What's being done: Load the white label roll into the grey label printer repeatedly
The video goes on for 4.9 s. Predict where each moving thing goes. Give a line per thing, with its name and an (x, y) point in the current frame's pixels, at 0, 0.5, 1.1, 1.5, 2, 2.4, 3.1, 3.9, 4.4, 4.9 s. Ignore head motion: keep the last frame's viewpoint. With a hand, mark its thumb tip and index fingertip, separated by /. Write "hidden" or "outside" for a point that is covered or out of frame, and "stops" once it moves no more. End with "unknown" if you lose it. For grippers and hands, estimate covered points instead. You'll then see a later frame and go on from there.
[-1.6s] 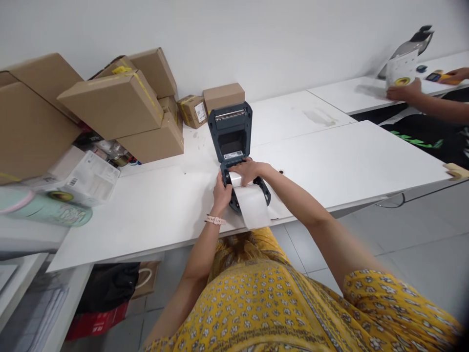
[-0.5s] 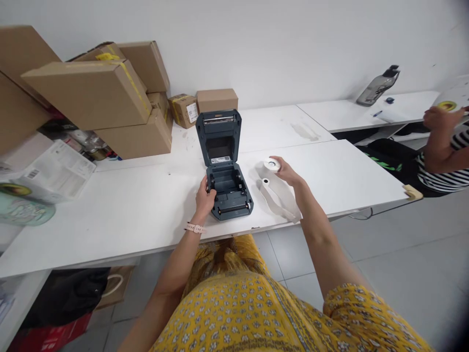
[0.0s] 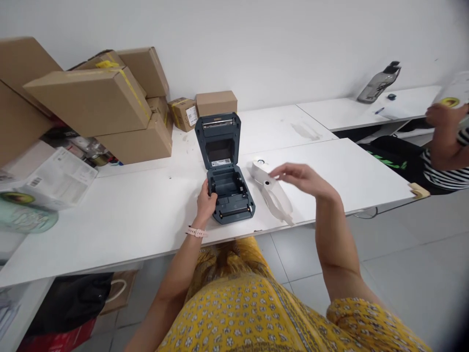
grey label printer: (224, 172) (225, 172) (226, 172) (226, 171) (225, 172) (224, 173) (222, 173) (226, 180) (229, 191) (230, 189)
small white label roll: (266, 187) (265, 190) (228, 192) stops
right hand: (279, 177)/(272, 175) (262, 189)/(262, 181) (226, 194)/(221, 191) (225, 193)/(220, 192) (221, 203)/(217, 194) (219, 214)/(218, 192) (224, 223)/(224, 203) (245, 135)/(230, 133) (243, 196)/(243, 182) (242, 196)/(248, 180)

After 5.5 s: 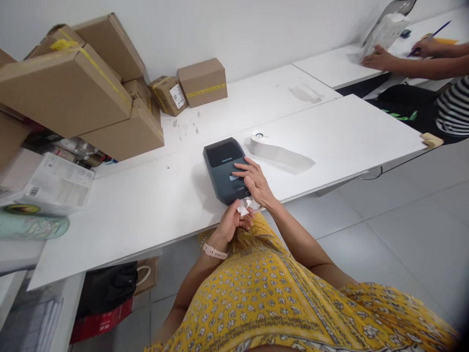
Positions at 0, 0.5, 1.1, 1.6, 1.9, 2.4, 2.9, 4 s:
grey label printer: (229, 171) (228, 171) (227, 170) (229, 172) (226, 167) (219, 152) stops
small white label roll: (228, 174) (228, 174) (228, 174) (228, 174) (228, 174) (228, 174) (229, 171) (257, 164)
left hand: (240, 200)/(251, 213) (252, 197)/(253, 213) (256, 207)/(258, 220) (213, 195)/(211, 182) (199, 171)/(196, 158) (221, 173)/(205, 160) (214, 178)/(201, 160) (214, 176)/(205, 161)
right hand: (245, 178)/(231, 176) (244, 177)/(232, 175) (232, 185)/(231, 182) (253, 193)/(253, 170) (253, 155)/(248, 127) (218, 125)/(215, 100) (226, 172)/(221, 173) (260, 137)/(256, 127)

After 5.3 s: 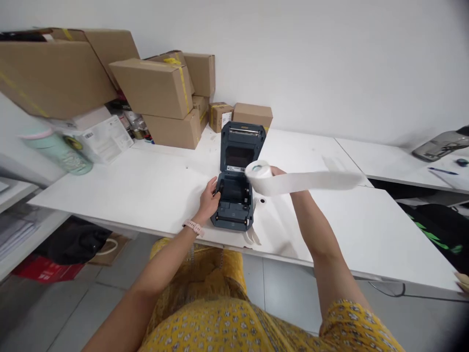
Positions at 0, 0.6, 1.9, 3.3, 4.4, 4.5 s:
grey label printer: (237, 178) (234, 175) (227, 200) (233, 189) (230, 197) (231, 198)

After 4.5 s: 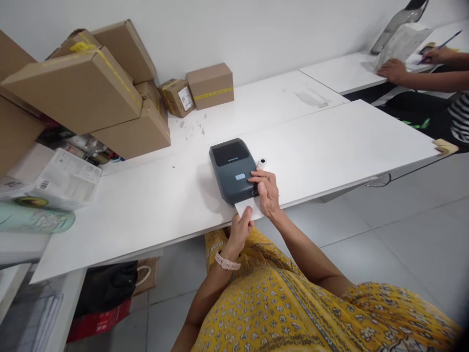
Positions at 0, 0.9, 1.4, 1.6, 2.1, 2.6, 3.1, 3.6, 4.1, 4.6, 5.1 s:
grey label printer: (235, 171) (233, 171) (235, 171) (235, 172) (236, 172) (236, 168) (228, 151) stops
large white label roll: (234, 167) (234, 167) (234, 167) (234, 167) (234, 167) (234, 167) (234, 167) (233, 166) (233, 166) (261, 144) (280, 152)
left hand: (251, 204)/(249, 220) (230, 202)/(219, 188) (227, 202)/(218, 188) (225, 202)/(217, 189) (223, 203)/(218, 190) (213, 198)/(214, 183) (220, 178)/(214, 173) (220, 178)/(214, 173) (221, 177)/(216, 170) stops
right hand: (260, 184)/(247, 181) (243, 192)/(244, 177) (266, 188)/(264, 174) (268, 187)/(263, 176) (269, 185)/(263, 177) (271, 180)/(265, 164) (238, 114)/(243, 90) (227, 160)/(221, 156) (233, 175)/(219, 160) (262, 162)/(248, 130) (279, 157)/(278, 141)

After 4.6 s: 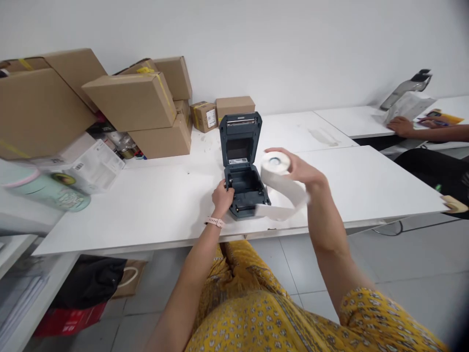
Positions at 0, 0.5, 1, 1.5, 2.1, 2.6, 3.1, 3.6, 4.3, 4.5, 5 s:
large white label roll: (275, 167) (290, 178) (265, 169) stops
small white label roll: (271, 185) (271, 185) (271, 185) (271, 187) (242, 187) (244, 187) stops
left hand: (232, 189)/(230, 180) (232, 190)/(228, 179) (231, 189)/(227, 180) (231, 189)/(227, 179) (230, 188)/(227, 180) (235, 186)/(229, 179) (236, 187)/(229, 180) (236, 187)/(230, 180) (238, 188)/(231, 182) (244, 199)/(233, 188) (248, 209)/(230, 193)
right hand: (274, 182)/(265, 153) (288, 182)/(289, 168) (283, 165)/(281, 161) (273, 191)/(272, 182) (241, 189)/(234, 183) (244, 188)/(237, 188) (241, 191)/(235, 187) (240, 209)/(238, 192) (239, 218)/(239, 197) (237, 233)/(236, 210) (263, 104)/(253, 108)

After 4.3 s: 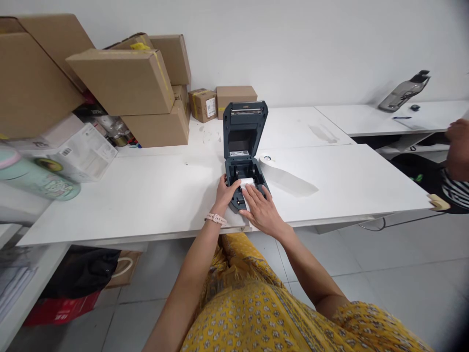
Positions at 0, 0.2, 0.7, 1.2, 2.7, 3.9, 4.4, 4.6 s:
grey label printer: (244, 159) (244, 159) (244, 161) (247, 174) (251, 187) (251, 177) (246, 163) (245, 162)
left hand: (240, 180)/(231, 174) (245, 192)/(233, 181) (249, 202)/(231, 186) (253, 211)/(223, 192) unknown
right hand: (240, 211)/(240, 190) (238, 226)/(238, 203) (271, 92)/(259, 97) (269, 162)/(257, 160) (268, 196)/(255, 188) (280, 157)/(276, 139) (254, 134)/(269, 109) (255, 138)/(268, 115)

